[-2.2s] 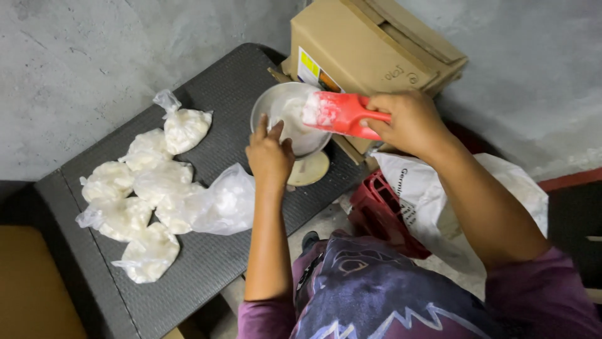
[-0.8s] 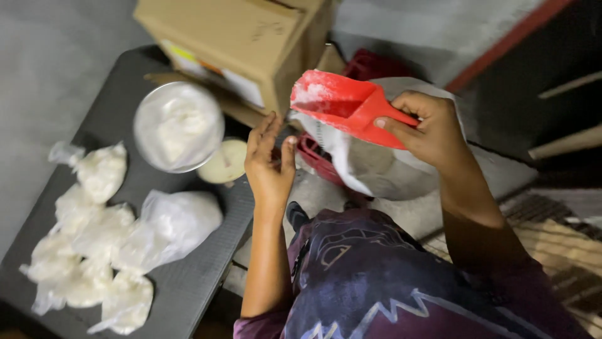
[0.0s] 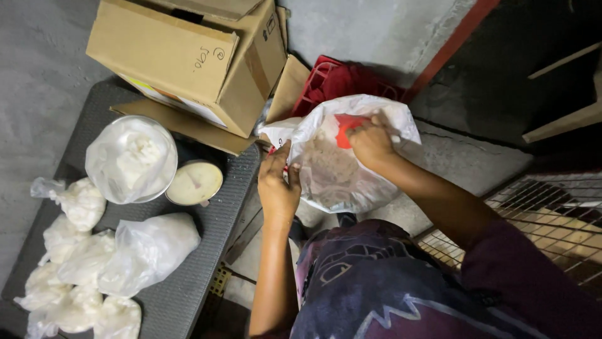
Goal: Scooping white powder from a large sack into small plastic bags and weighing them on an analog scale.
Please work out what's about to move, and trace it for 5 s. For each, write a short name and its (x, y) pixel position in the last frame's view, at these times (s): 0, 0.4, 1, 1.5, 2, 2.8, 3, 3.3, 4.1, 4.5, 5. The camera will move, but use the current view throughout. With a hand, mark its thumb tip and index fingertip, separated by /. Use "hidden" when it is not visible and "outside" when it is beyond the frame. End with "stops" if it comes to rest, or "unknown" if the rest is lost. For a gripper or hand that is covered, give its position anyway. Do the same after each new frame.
red plastic scoop: (350, 129) (335, 139) (337, 150) (351, 153) (212, 155) (97, 153) (81, 163) (119, 163) (117, 157) (242, 148) (361, 144)
left hand: (296, 165)/(288, 142) (299, 166)/(288, 143) (296, 168)/(284, 146) (272, 169)/(261, 151) (155, 197)/(136, 182) (111, 190)/(81, 172) (109, 189)/(73, 170) (114, 190)/(77, 171) (91, 209)/(53, 200) (221, 190)/(199, 170) (301, 178)/(286, 161)
right hand: (356, 139)/(356, 137) (344, 140)/(344, 138) (351, 157)/(353, 148) (377, 166)/(384, 158) (241, 157)/(248, 143) (116, 147)/(100, 140) (97, 158)/(85, 149) (117, 146)/(121, 143) (143, 160)/(147, 148) (267, 154)/(280, 149) (388, 149)/(395, 142)

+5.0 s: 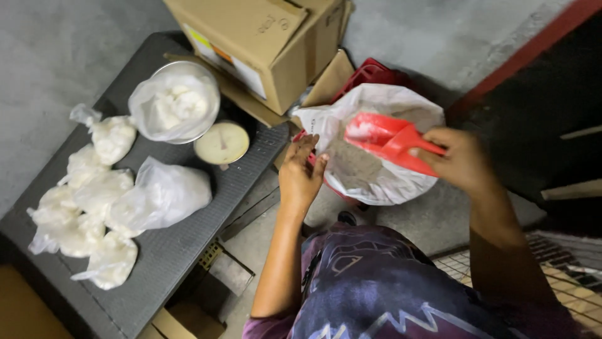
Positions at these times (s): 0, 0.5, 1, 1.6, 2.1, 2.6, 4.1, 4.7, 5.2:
red plastic scoop: (388, 140) (374, 133) (365, 140) (349, 136) (365, 142) (378, 150) (126, 94) (206, 83) (369, 115)
left hand: (325, 157)/(316, 137) (334, 169)/(325, 140) (331, 169)/(323, 142) (330, 168)/(327, 146) (328, 166)/(324, 142) (308, 159)/(305, 139) (168, 153)/(168, 137) (148, 136)/(141, 119) (298, 131)/(289, 117)
right hand: (414, 150)/(421, 146) (383, 135)/(382, 136) (376, 145)/(376, 141) (352, 141)/(356, 134) (374, 149)/(378, 142) (403, 162)/(411, 157) (141, 88)/(137, 88) (233, 94)/(243, 94) (399, 134)/(409, 134)

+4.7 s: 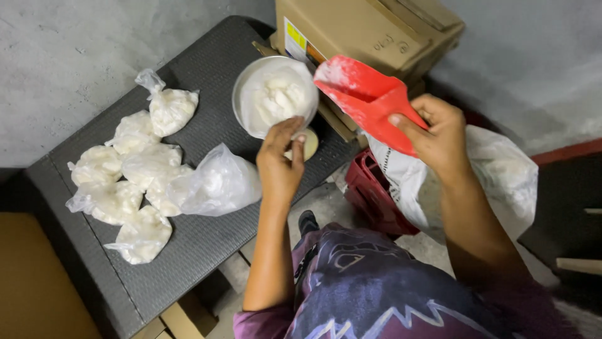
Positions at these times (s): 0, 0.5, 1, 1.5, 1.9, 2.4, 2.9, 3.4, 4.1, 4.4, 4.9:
red plastic scoop: (367, 99) (517, 174) (515, 208) (466, 202) (460, 198) (496, 214) (484, 197) (355, 127) (275, 77) (289, 71) (354, 94)
clear plastic bag of white powder: (277, 98) (277, 98) (277, 98) (277, 98) (277, 98) (277, 98) (277, 98) (277, 98) (270, 89) (274, 86) (270, 89)
left hand: (300, 137)/(301, 119) (440, 170)/(429, 152) (471, 172)/(467, 166) (476, 187)/(466, 177) (472, 191)/(462, 176) (463, 182)/(456, 170) (400, 176)/(394, 166) (275, 151)/(261, 132) (260, 105)/(252, 86) (259, 105)/(249, 85) (275, 122)/(260, 100)
right hand: (393, 117)/(404, 121) (548, 202)/(559, 206) (529, 224)/(537, 215) (478, 217)/(475, 208) (469, 212)/(474, 205) (522, 235)/(530, 232) (523, 216)/(533, 205) (385, 136)/(390, 126) (287, 70)/(292, 74) (303, 70)/(305, 72) (383, 110)/(394, 113)

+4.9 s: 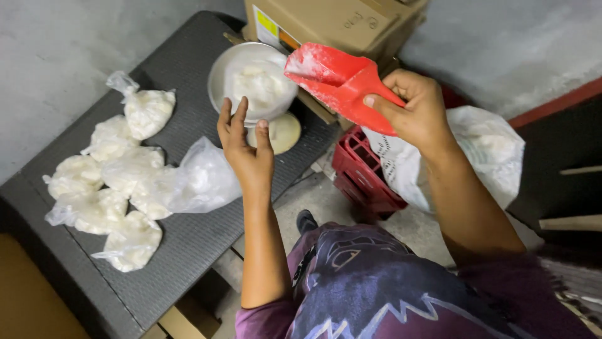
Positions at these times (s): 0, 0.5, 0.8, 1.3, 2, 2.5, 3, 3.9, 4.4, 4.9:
red plastic scoop: (339, 85) (496, 147) (517, 180) (450, 142) (432, 174) (470, 175) (486, 178) (300, 82) (251, 71) (250, 63)
left hand: (262, 120)/(244, 100) (392, 165)/(385, 144) (441, 189)/(439, 170) (438, 199)/(440, 173) (442, 186)/(446, 166) (429, 179)/(428, 162) (418, 172)/(417, 155) (246, 125)/(229, 104) (246, 107)/(220, 79) (251, 107)/(223, 75)
right hand: (369, 98)/(379, 100) (524, 166)/(536, 166) (544, 197)/(555, 193) (451, 160)/(452, 157) (444, 186)/(443, 185) (491, 188)/(498, 184) (520, 193)/(525, 183) (326, 84)/(331, 70) (267, 73)/(276, 76) (265, 62)/(274, 64)

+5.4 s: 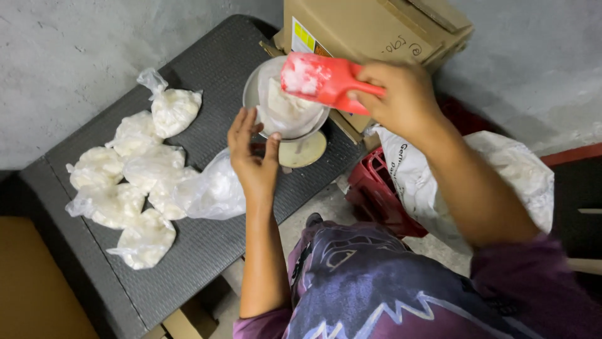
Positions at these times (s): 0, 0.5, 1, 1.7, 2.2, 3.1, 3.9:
red plastic scoop: (327, 82) (462, 147) (563, 216) (485, 204) (479, 218) (508, 221) (490, 161)
left hand: (277, 134)/(253, 108) (401, 181)/(393, 153) (481, 223)/(482, 194) (475, 251)/(474, 221) (459, 239)/(471, 236) (469, 235)/(473, 231) (367, 167)/(366, 153)
right hand: (356, 94)/(360, 82) (484, 165)/(494, 165) (589, 240)/(601, 233) (497, 219)/(495, 218) (495, 228)/(490, 228) (532, 235)/(538, 229) (521, 170)/(523, 162)

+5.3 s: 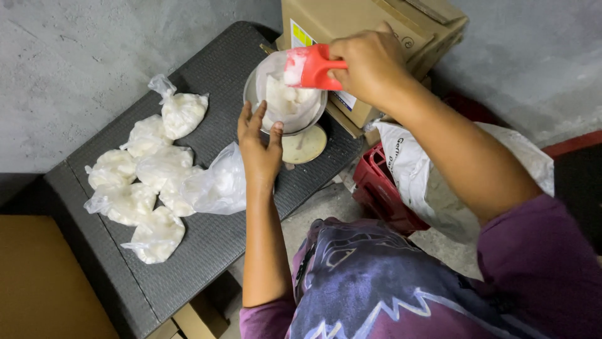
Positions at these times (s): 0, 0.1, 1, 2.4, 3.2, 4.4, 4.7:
red plastic scoop: (313, 68) (317, 73) (501, 158) (481, 228) hidden hidden hidden
clear plastic bag of white powder: (285, 94) (285, 97) (285, 97) (285, 97) (294, 84) (290, 76) (296, 95)
left hand: (280, 122)/(263, 101) (277, 123)/(261, 102) (433, 150)/(435, 127) (355, 161)/(356, 137) (249, 63)/(231, 33) (264, 46)/(271, 19) (291, 58)/(275, 26)
right hand: (330, 73)/(330, 58) (338, 79)/(340, 63) (523, 182)/(533, 182) (392, 164)/(387, 134) outside (299, 26)/outside (296, 81)/(282, 60)

